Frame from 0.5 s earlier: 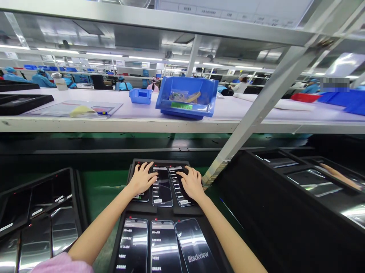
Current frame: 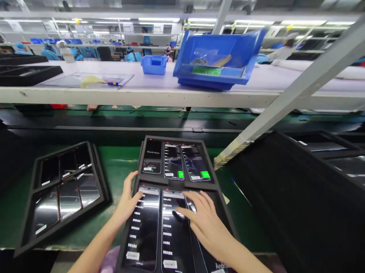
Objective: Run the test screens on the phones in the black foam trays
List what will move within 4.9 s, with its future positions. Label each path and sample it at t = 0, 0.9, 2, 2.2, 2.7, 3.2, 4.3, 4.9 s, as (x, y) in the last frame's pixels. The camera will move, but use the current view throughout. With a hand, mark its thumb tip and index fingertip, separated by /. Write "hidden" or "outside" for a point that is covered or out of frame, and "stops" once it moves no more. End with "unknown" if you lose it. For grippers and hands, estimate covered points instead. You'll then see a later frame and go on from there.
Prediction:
left hand: (139, 188)/(137, 171) (151, 177)/(155, 169) (130, 225)/(130, 198) (143, 179)/(148, 171) (166, 158)/(169, 156) (139, 191)/(138, 170) (168, 180)/(171, 175) (132, 242)/(132, 208)
right hand: (197, 215)/(177, 208) (199, 179)/(187, 174) (198, 241)/(174, 232) (201, 181)/(188, 177) (197, 157)/(189, 155) (193, 204)/(177, 199) (203, 178)/(194, 173) (184, 268)/(165, 261)

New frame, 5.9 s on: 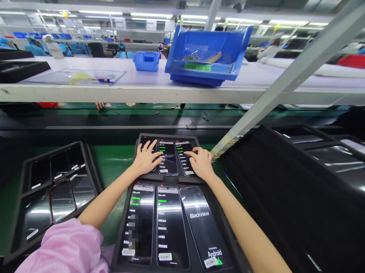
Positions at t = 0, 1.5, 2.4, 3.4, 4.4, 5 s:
left hand: (160, 159)/(162, 155) (132, 212)/(127, 184) (131, 229)/(131, 195) (149, 154)/(154, 156) (159, 162)/(162, 163) (160, 164)/(163, 164)
right hand: (193, 158)/(185, 155) (185, 222)/(172, 216) (184, 240)/(170, 233) (196, 153)/(188, 157) (195, 160)/(187, 165) (194, 161)/(186, 165)

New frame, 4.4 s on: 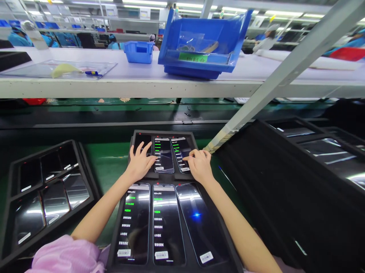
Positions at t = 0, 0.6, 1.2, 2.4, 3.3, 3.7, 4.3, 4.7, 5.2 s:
left hand: (154, 159)/(157, 160) (155, 161)/(158, 161) (130, 194)/(126, 175) (127, 231)/(116, 194) (146, 201)/(166, 165) (146, 192)/(166, 162) (148, 193)/(167, 164) (147, 192)/(166, 163) (151, 190)/(167, 160)
right hand: (191, 156)/(182, 161) (189, 157)/(181, 161) (189, 211)/(174, 212) (179, 240)/(164, 237) (176, 198)/(177, 159) (167, 193)/(173, 159) (166, 188)/(172, 157) (166, 191)/(172, 158) (167, 188)/(174, 157)

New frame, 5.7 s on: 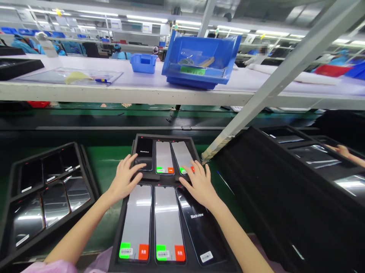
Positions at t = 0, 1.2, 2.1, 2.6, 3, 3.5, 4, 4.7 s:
left hand: (140, 174)/(144, 165) (120, 227)/(123, 200) (139, 153)/(141, 145) (140, 155)/(141, 148) (140, 155)/(142, 149) (134, 167)/(133, 154) (121, 247)/(125, 198) (126, 229)/(124, 198)
right hand: (180, 177)/(182, 169) (179, 253)/(168, 241) (176, 158)/(169, 164) (178, 162)/(173, 168) (177, 163)/(170, 168) (174, 165)/(167, 169) (181, 224)/(168, 222) (193, 230)/(178, 226)

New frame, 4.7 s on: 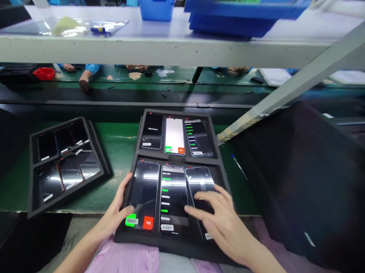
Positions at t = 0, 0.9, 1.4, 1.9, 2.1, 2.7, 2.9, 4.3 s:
left hand: (133, 201)/(131, 174) (136, 190)/(133, 172) (135, 196)/(134, 171) (135, 210)/(132, 179) (135, 207)/(132, 178) (130, 198)/(128, 172) (135, 199)/(132, 166) (134, 201)/(132, 170)
right hand: (203, 212)/(186, 205) (208, 149)/(204, 144) (205, 152)/(197, 151) (190, 153)/(182, 150) (177, 152)/(171, 149) (172, 209)/(164, 187) (181, 199)/(172, 200) (187, 215)/(172, 218)

